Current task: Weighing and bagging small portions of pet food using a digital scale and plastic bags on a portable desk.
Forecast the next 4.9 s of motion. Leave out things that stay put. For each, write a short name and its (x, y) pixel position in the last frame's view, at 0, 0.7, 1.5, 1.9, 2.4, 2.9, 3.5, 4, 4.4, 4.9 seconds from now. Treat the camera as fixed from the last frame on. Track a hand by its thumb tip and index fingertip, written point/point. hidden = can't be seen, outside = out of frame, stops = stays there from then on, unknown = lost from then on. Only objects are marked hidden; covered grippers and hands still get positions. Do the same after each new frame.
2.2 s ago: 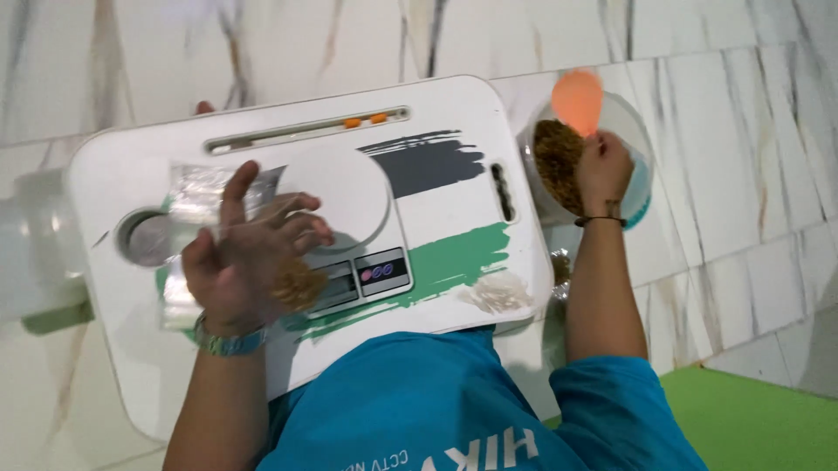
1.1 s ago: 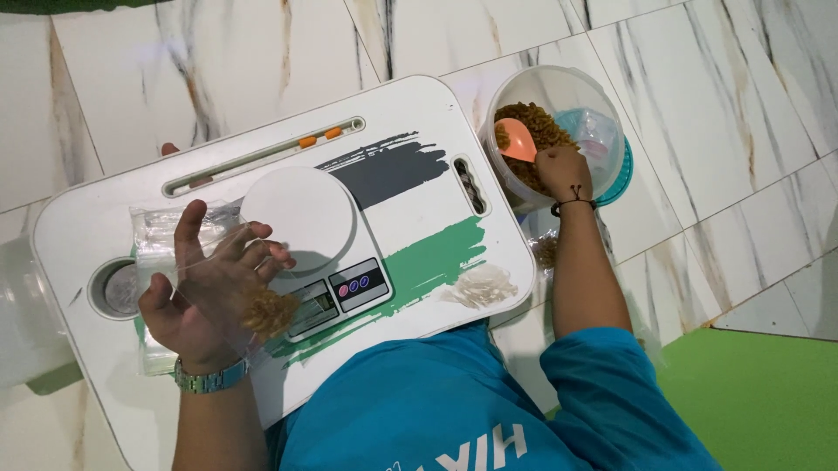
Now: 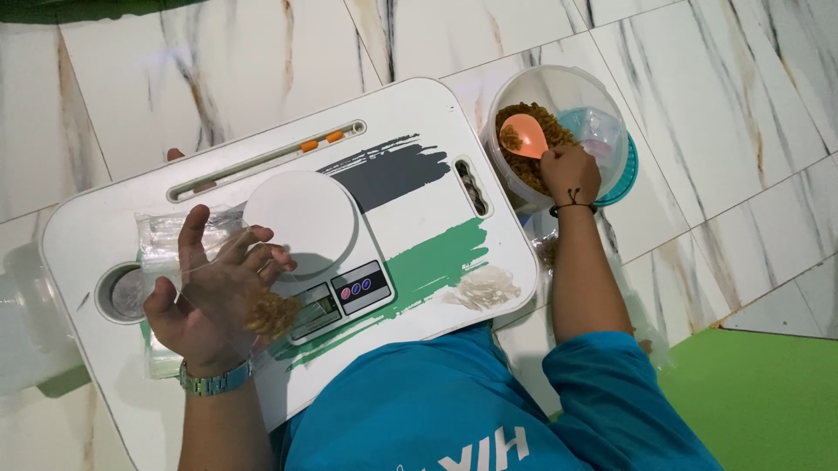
orange plastic scoop: (529, 140) (488, 91) (170, 235) (287, 163) (540, 124) (524, 144) (488, 188) stops
small clear bag of pet food: (253, 298) (245, 305) (257, 301) (244, 305) (253, 302) (256, 291) (275, 273) (285, 256) (275, 232) (276, 232)
left hand: (167, 285)/(201, 205) (181, 284)/(207, 210) (185, 272)/(227, 209) (167, 284)/(208, 211) (170, 280)/(212, 207) (160, 283)/(199, 211) (224, 255)/(253, 230) (292, 261)/(283, 244) (295, 267)/(287, 250) (279, 260)/(290, 251)
right hand: (553, 158)/(551, 161) (531, 107)/(526, 105) (278, 191)/(265, 182) (365, 152)/(348, 156) (571, 134)/(563, 152) (512, 129)/(515, 116) (268, 254)/(263, 245) (280, 244)/(275, 210) (294, 248)/(288, 224) (298, 258)/(292, 238)

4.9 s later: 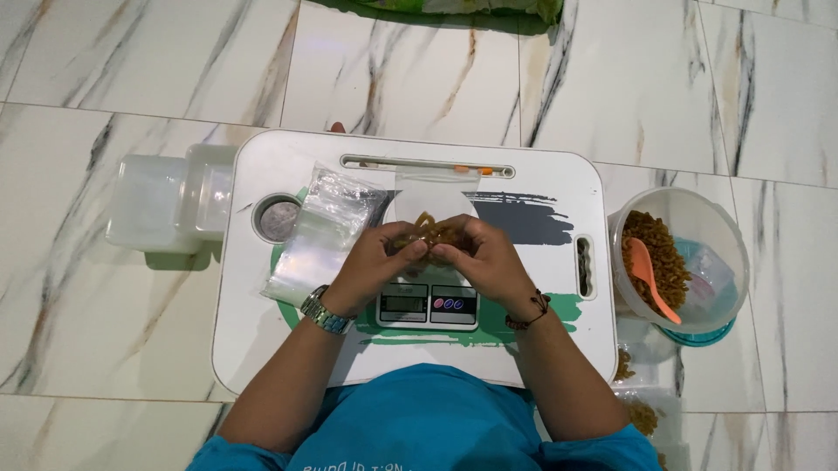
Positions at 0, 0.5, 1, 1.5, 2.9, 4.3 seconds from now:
left hand: (426, 244)/(427, 241) (437, 260)/(429, 239) (430, 247)/(426, 241) (432, 245)/(428, 232) (424, 233)/(421, 231) (376, 202)/(379, 196)
right hand: (437, 249)/(436, 231) (444, 239)/(442, 225) (439, 241)/(440, 240) (436, 241)/(438, 246) (446, 238)/(438, 224) (486, 186)/(485, 184)

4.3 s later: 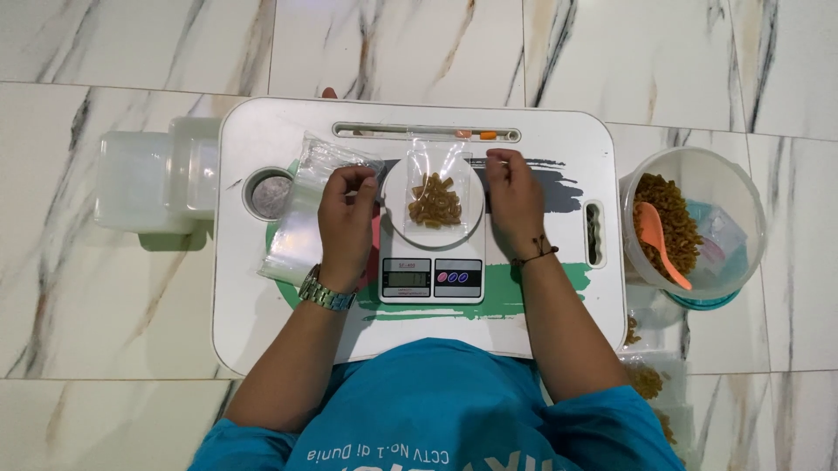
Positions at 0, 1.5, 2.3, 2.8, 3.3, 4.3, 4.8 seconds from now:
small clear bag of pet food: (436, 190) (420, 256) (466, 248) (819, 304) (618, 323) (631, 333) (631, 333)
stack of empty clear plastic bags: (308, 212) (308, 212) (308, 212) (308, 212) (308, 212) (334, 196) (393, 209)
left hand: (371, 179)/(375, 171) (421, 217)/(435, 206) (434, 251)/(440, 212) (384, 188)/(382, 178) (381, 189)/(374, 182) (374, 197)/(331, 145) (417, 231)/(425, 199)
right hand: (489, 160)/(487, 156) (451, 233)/(448, 218) (552, 253)/(543, 224) outside (661, 337)/(655, 325) (757, 198)/(783, 185) (453, 211)/(443, 202)

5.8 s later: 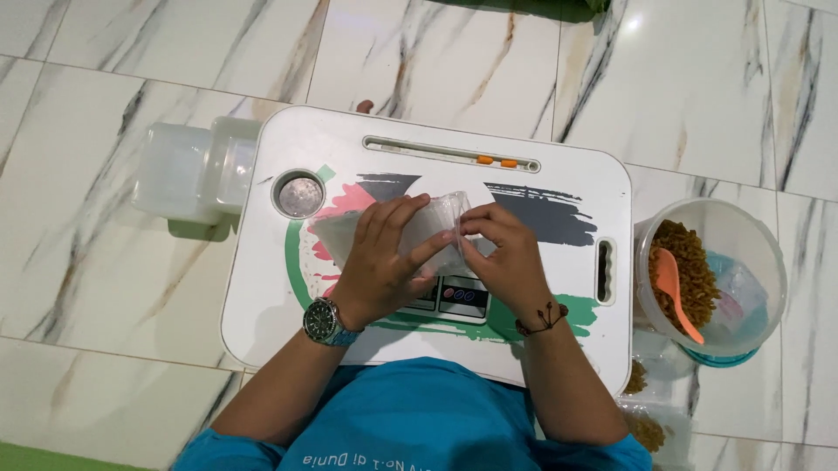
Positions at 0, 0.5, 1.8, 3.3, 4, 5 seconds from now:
stack of empty clear plastic bags: (393, 234) (385, 234) (316, 248) stops
small clear plastic bag: hidden hidden (449, 213) (439, 207) (437, 211) (431, 207)
left hand: (431, 261)/(453, 234) (422, 266)/(443, 228) (434, 223)/(422, 206) (458, 242)/(449, 227) (454, 243)/(446, 226) (448, 245)/(441, 225)
right hand: (457, 237)/(455, 238) (455, 232)/(454, 232) (490, 207)/(496, 197) (462, 231)/(463, 225) (459, 232)/(459, 228) (456, 234)/(448, 236)

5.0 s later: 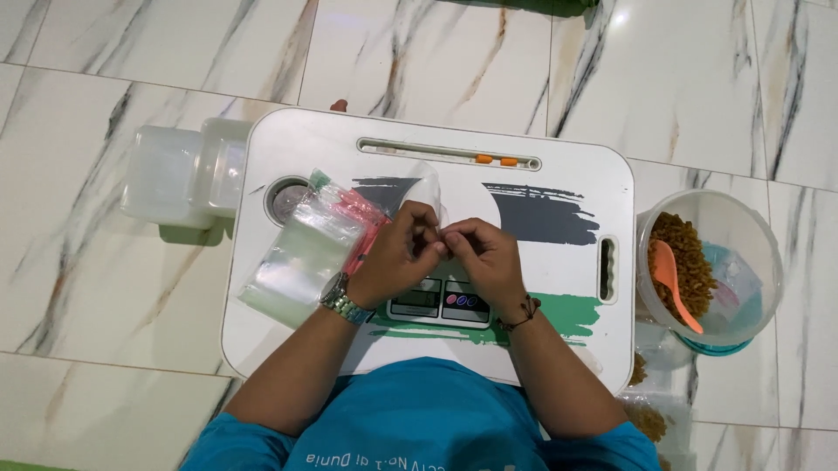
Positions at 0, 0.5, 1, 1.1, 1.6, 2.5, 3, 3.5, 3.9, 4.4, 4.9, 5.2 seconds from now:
orange plastic scoop: (669, 279) (669, 279) (669, 279) (669, 279) (669, 279) (669, 279) (669, 279) (669, 279) (672, 268) (674, 257) (673, 246) (674, 247)
small clear plastic bag: (424, 207) (422, 206) (423, 206) (423, 205) (431, 213) (455, 238) (463, 239) (453, 244) (403, 223) (392, 219) (385, 218) (382, 219)
left hand: (442, 245)/(435, 225) (434, 246)/(425, 236) (433, 246)/(429, 244) (432, 246)/(429, 244) (448, 250)/(440, 242) (453, 253)/(463, 200) (459, 258)/(467, 201) (463, 268)/(463, 212) (385, 230)/(401, 178) (359, 214)/(390, 154) (354, 203)/(366, 143) (350, 207)/(359, 146)
right hand: (450, 233)/(442, 236) (441, 238)/(436, 253) (441, 231)/(442, 256) (441, 232)/(443, 256) (449, 232)/(442, 225) (466, 255)/(462, 230) (486, 264)/(489, 226) (481, 257)/(474, 235) (682, 225)/(687, 222) (681, 281)/(682, 289) (689, 272)/(681, 279) (692, 274)/(684, 280)

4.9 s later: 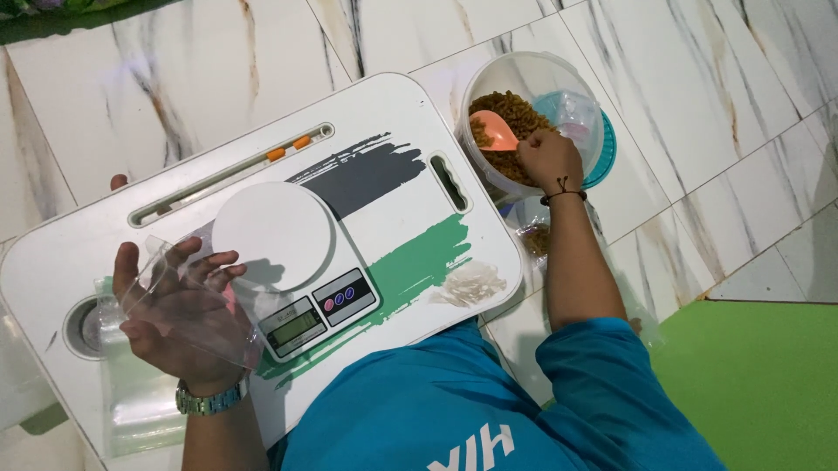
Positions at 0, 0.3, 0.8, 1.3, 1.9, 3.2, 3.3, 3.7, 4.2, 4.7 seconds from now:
orange plastic scoop: (501, 136) (502, 137) (502, 136) (507, 113) (220, 216) (161, 254) (163, 253) (171, 248) (177, 249) (282, 134)
small clear plastic bag: (194, 304) (196, 304) (199, 307) (207, 305) (230, 323) (242, 321) (242, 321) (238, 324) (242, 320) (236, 325)
left hand: (128, 324)/(121, 246) (132, 327)/(119, 252) (130, 328)/(118, 253) (137, 318)/(139, 243) (161, 317)/(213, 236) (174, 300)/(227, 245) (171, 300)/(229, 245) (163, 303)/(227, 247) (169, 299)/(230, 245) (154, 309)/(211, 231)
right hand: (528, 149)/(527, 158) (529, 150)/(529, 158) (530, 149)/(529, 157) (546, 123)/(545, 129) (288, 177)/(297, 176) (218, 208)/(229, 196) (222, 208)/(229, 196) (228, 208)/(234, 197) (228, 209)/(232, 195) (352, 128)/(344, 126)

